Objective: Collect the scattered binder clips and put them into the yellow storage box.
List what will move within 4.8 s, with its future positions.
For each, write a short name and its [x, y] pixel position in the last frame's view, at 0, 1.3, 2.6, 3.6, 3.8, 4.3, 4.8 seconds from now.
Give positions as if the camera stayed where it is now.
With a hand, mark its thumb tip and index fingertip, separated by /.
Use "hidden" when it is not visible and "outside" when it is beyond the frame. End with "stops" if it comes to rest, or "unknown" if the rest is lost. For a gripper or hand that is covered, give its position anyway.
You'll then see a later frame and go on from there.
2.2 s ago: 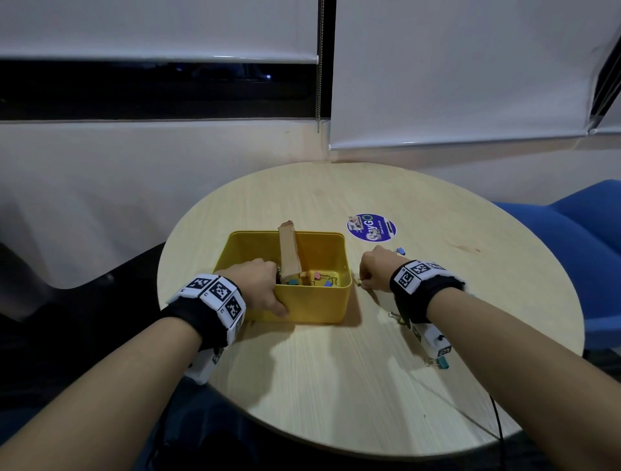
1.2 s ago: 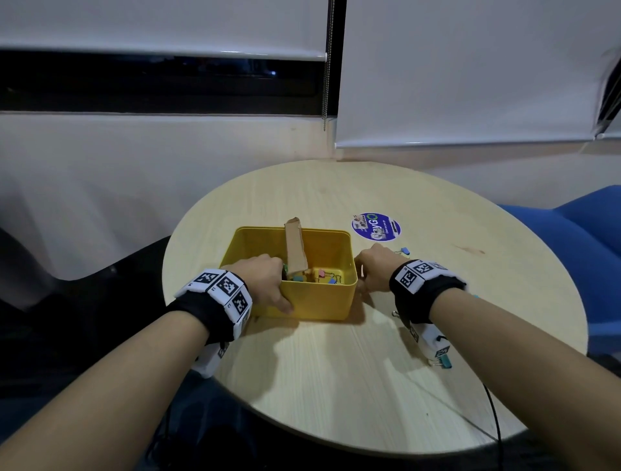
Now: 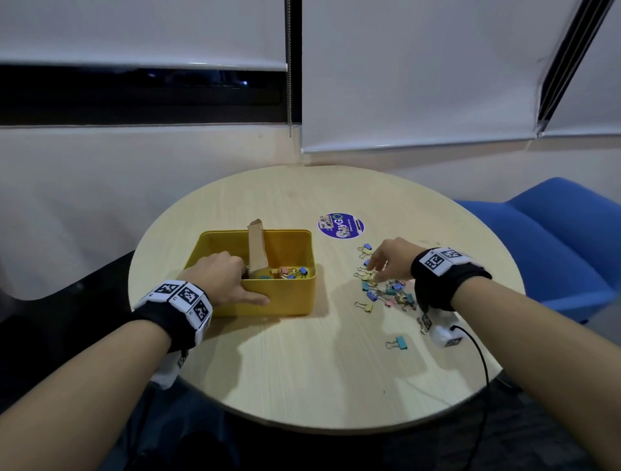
small pale binder clip: [362, 275] hidden [294, 240] hidden hidden hidden hidden
small blue binder clip: [372, 295] [372, 295] [372, 295] [372, 295] [372, 295] [348, 305] [332, 298]
right hand: [374, 278]/[369, 269] [355, 290]/[350, 289] [292, 238]/[290, 226] [357, 299]/[353, 292] [356, 294]/[352, 289] [356, 307]/[348, 301] [335, 298]/[333, 293]

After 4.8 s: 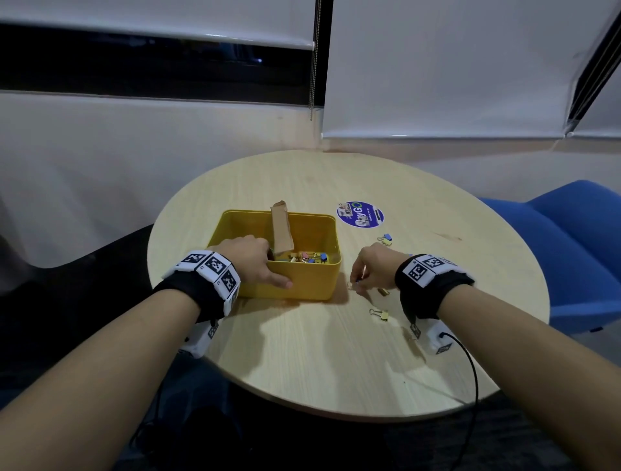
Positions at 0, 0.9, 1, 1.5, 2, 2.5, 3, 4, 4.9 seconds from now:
yellow storage box with cardboard divider: [277, 255] [277, 255] [277, 255] [277, 255] [277, 255] [277, 255] [277, 255] [280, 252] [290, 236]
yellow binder clip: [381, 315] [381, 315] [381, 315] [381, 315] [380, 314] [371, 307] [355, 231] hidden hidden
left hand: [295, 284]/[267, 262] [295, 283]/[268, 262] [294, 282]/[267, 261] [295, 283]/[267, 264] [295, 283]/[269, 263] [296, 283]/[269, 263] [295, 282]/[268, 263] [297, 280]/[271, 259] [306, 263]/[281, 245]
right hand: [355, 286]/[352, 281] [329, 228]/[335, 214] [345, 222]/[345, 217] [386, 298]/[384, 288] [381, 325]/[385, 309] [376, 316]/[371, 302] [351, 241]/[357, 231] [412, 227]/[400, 226] [385, 247]/[384, 242]

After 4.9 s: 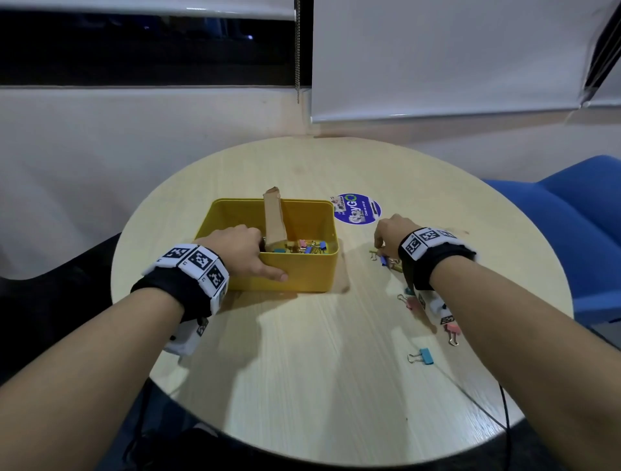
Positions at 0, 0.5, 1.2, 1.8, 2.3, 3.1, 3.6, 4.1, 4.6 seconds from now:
small yellow binder clip: [375, 255] [370, 260] [357, 266] [359, 264] hidden hidden hidden hidden hidden
right hand: [383, 247]/[382, 240] [385, 258]/[374, 255] [357, 259]/[358, 248] [359, 257]/[360, 253] [304, 220]/[310, 206] [383, 277]/[384, 267] [389, 276]/[387, 272] [384, 276]/[384, 272] [383, 266]/[377, 255]

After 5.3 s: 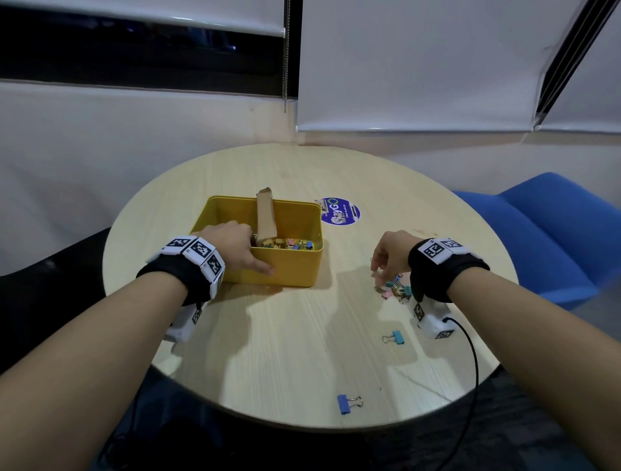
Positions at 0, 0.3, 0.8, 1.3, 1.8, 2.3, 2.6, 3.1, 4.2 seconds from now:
yellow storage box with cardboard divider: [260, 242] [260, 242] [260, 242] [260, 242] [260, 245] [263, 276] [265, 283] stops
large blue binder clip: [345, 404] [345, 404] [345, 404] [345, 404] [345, 404] [345, 404] [344, 397] [401, 322] hidden
small teal binder clip: hidden hidden [373, 276] [352, 226] hidden hidden hidden hidden hidden
left hand: [276, 271]/[249, 250] [277, 271]/[250, 250] [277, 270]/[250, 249] [278, 270]/[251, 247] [277, 273]/[251, 250] [286, 312]/[257, 277] [287, 321]/[256, 287] [289, 318]/[257, 282] [289, 316]/[259, 281]
right hand: [375, 285]/[374, 272] [379, 291]/[373, 282] [378, 276]/[371, 264] [353, 226]/[349, 222] [307, 217]/[305, 212] [341, 393]/[347, 367] [345, 413]/[351, 396] [399, 330]/[408, 322] [387, 307]/[386, 311]

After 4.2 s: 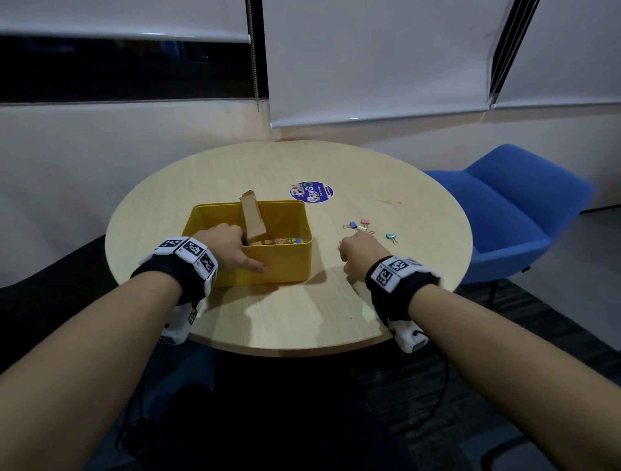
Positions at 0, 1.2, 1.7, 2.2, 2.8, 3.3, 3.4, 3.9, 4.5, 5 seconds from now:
yellow storage box with cardboard divider: [249, 243] [252, 227] [253, 221] [255, 218] [254, 218] [254, 218] [253, 218] [268, 219] stops
left hand: [270, 269]/[243, 246] [269, 252]/[245, 232] [270, 245]/[246, 226] [271, 243]/[246, 225] [271, 241]/[247, 225] [272, 242]/[246, 225] [271, 242]/[245, 225] [285, 244]/[261, 225] stops
right hand: [355, 258]/[355, 262] [344, 244]/[345, 235] [347, 230]/[347, 231] [342, 234]/[341, 229] [323, 207]/[323, 198] [300, 190]/[304, 187] [323, 191]/[326, 193] [367, 232]/[360, 223] [356, 241]/[354, 234] [343, 241]/[337, 234]

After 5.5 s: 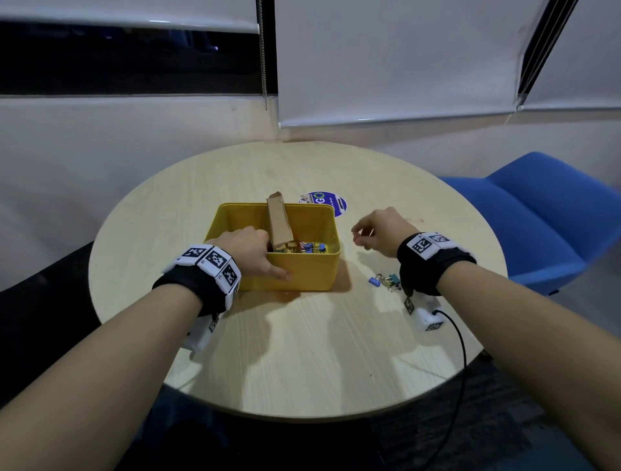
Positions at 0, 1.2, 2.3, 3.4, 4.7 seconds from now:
teal binder clip: hidden hidden hidden [412, 264] [391, 272]
right hand: [357, 238]/[353, 233] [370, 288]/[373, 282] [378, 267]/[378, 260] [391, 217]/[376, 216] [395, 269]/[389, 265]

